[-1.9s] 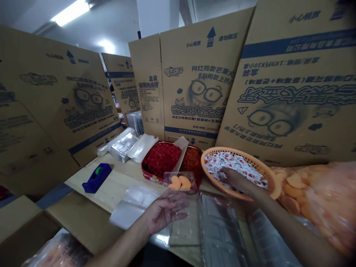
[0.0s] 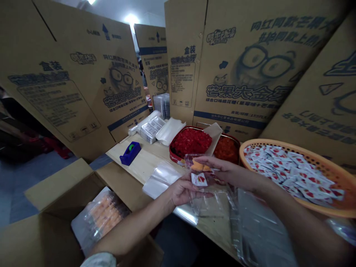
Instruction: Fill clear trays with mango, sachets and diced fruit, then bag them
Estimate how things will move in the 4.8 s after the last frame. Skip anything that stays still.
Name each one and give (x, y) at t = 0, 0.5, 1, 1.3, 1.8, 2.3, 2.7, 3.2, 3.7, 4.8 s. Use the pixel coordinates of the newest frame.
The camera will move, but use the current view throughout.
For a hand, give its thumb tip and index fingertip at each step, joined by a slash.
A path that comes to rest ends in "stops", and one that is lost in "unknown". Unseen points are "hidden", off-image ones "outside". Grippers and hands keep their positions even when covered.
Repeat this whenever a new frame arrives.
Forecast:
clear plastic compartment tray: (207, 186) (197, 181) (178, 168) (177, 168) stops
orange mango slices: (200, 166) (191, 161) (171, 154) stops
white and red sachet: (199, 179) (188, 175) (170, 166) stops
white and red sachet: (208, 176) (203, 174) (182, 162) stops
orange diced fruit pieces: hidden hidden hidden hidden (215, 158) (191, 168) (188, 170) (174, 176) (180, 174) (181, 174)
left hand: (198, 191)/(203, 172) (186, 188)/(191, 168) (169, 175)/(170, 158) (169, 173)/(171, 158) (171, 171)/(174, 158) (171, 171)/(174, 159) (171, 171)/(173, 160) (170, 169)/(172, 161) stops
right hand: (205, 173)/(192, 161) (215, 152)/(209, 145) (215, 174)/(211, 172) (215, 168)/(213, 168) (212, 158)/(213, 154) (187, 165)/(188, 163) (186, 166)/(186, 164) (179, 169)/(176, 169) unknown

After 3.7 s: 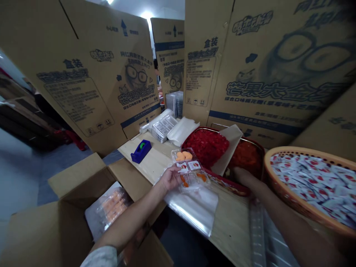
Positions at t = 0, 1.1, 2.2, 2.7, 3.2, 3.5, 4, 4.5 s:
clear plastic compartment tray: (190, 169) (190, 169) (198, 176) (206, 182) (227, 214) (227, 220) (236, 226) (276, 243)
orange mango slices: (184, 156) (185, 156) (194, 162) (203, 166) (212, 184) (213, 185) (234, 191) (284, 205)
white and red sachet: (182, 168) (183, 168) (190, 174) (198, 179) (214, 201) (216, 206) (220, 206) (259, 216)
white and red sachet: (194, 165) (195, 165) (204, 173) (213, 180) (224, 197) (231, 210) (249, 222) (300, 246)
orange diced fruit pieces: (192, 179) (193, 179) (200, 189) (209, 197) (231, 237) (233, 241) (233, 249) (268, 263)
clear plastic tray lid: (273, 241) (273, 241) (295, 265) outside (243, 225) (240, 230) (254, 252) (298, 266)
left hand: (180, 170)/(185, 163) (182, 169)/(186, 162) (189, 171)/(193, 170) (195, 173)/(201, 174) (207, 186)/(218, 191) (215, 213)/(216, 195) (222, 207)/(230, 201) (197, 186)/(196, 177)

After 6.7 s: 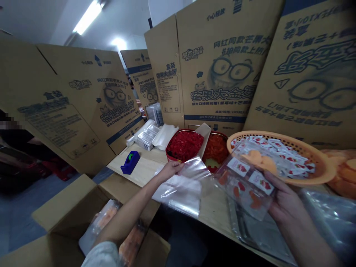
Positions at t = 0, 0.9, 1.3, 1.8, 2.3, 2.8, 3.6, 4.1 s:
clear plastic compartment tray: hidden (239, 149) (237, 153) (234, 158) (232, 158) (218, 170) (215, 177) (209, 195)
orange mango slices: hidden (260, 138) (257, 140) (252, 144) (250, 144) (221, 150) (218, 157) (213, 167)
white and red sachet: hidden (235, 138) (231, 144) (228, 150) (227, 151) (207, 163) (204, 168) (199, 183)
white and red sachet: hidden (249, 154) (247, 160) (246, 165) (244, 165) (226, 169) (224, 174) (220, 190)
orange diced fruit pieces: hidden (224, 156) (221, 163) (223, 168) (221, 169) (213, 185) (210, 191) (205, 212)
clear plastic tray lid: hidden (239, 148) (237, 152) (234, 157) (232, 157) (218, 169) (215, 177) (209, 193)
clear plastic bag: (186, 182) (204, 192) (201, 192) (197, 193) (198, 193) (201, 216) (200, 238) (201, 242)
left hand: (185, 165)/(182, 171) (195, 188)/(190, 181) (194, 182)/(187, 180) (191, 178)/(184, 178) (190, 178)/(184, 178) (199, 182)/(199, 182) (196, 179)/(201, 179) (195, 180)/(200, 178)

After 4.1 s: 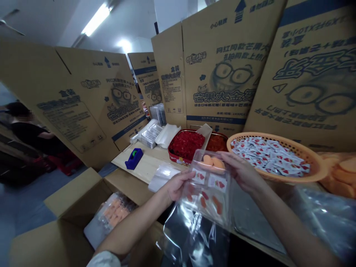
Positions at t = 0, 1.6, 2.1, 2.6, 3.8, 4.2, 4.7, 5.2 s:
clear plastic compartment tray: (207, 187) (104, 204) hidden hidden hidden hidden hidden hidden
orange mango slices: (212, 162) (100, 197) hidden hidden hidden hidden hidden hidden
clear plastic tray lid: (207, 185) (104, 203) hidden hidden hidden hidden hidden hidden
clear plastic bag: (199, 222) (111, 219) hidden hidden hidden hidden hidden hidden
clear plastic compartment tray: hidden hidden (323, 231) (323, 231) (338, 238) (338, 236) (344, 243) (346, 244)
left hand: (195, 174)/(200, 172) (90, 197)/(95, 195) unknown

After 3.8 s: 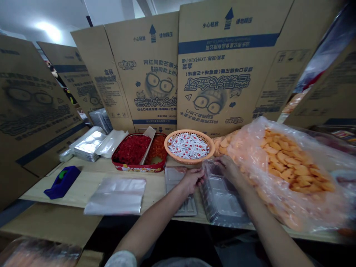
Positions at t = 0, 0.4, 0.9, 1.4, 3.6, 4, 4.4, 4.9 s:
clear plastic compartment tray: (222, 189) (223, 188) (225, 191) (225, 191) (219, 191) (219, 193) (219, 192) (224, 196)
left hand: (206, 170)/(205, 173) (206, 169)/(205, 169) (206, 172)/(207, 173) (207, 171)/(207, 173) (216, 186)/(214, 177) (216, 186)/(214, 177) (215, 187)/(214, 178) (219, 189)/(218, 180)

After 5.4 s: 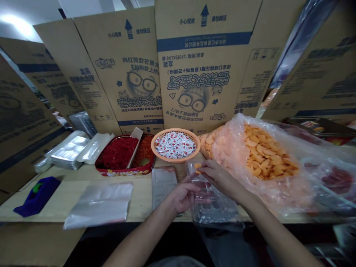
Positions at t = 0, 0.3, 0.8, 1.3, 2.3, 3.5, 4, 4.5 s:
clear plastic compartment tray: (210, 193) (207, 191) (195, 191) (190, 191) (165, 187) (143, 185) (149, 180) (143, 186)
orange mango slices: (197, 167) (196, 169) (186, 168) (183, 169) (160, 168) (136, 167) (135, 166) (132, 171)
orange mango slice: hidden hidden hidden hidden (168, 164) (143, 164) (141, 162) (138, 167)
white and red sachet: hidden hidden hidden hidden hidden (166, 143) (142, 176) (134, 189)
white and red sachet: hidden hidden hidden hidden hidden hidden (143, 165) (153, 168)
left hand: (201, 191)/(202, 173) (196, 191)/(196, 172) (185, 189)/(186, 172) (182, 189)/(184, 172) (164, 188)/(163, 172) (138, 181)/(139, 168) (133, 171)/(144, 168) (130, 174)/(140, 173)
right hand: (201, 174)/(195, 176) (235, 156)/(228, 153) unknown

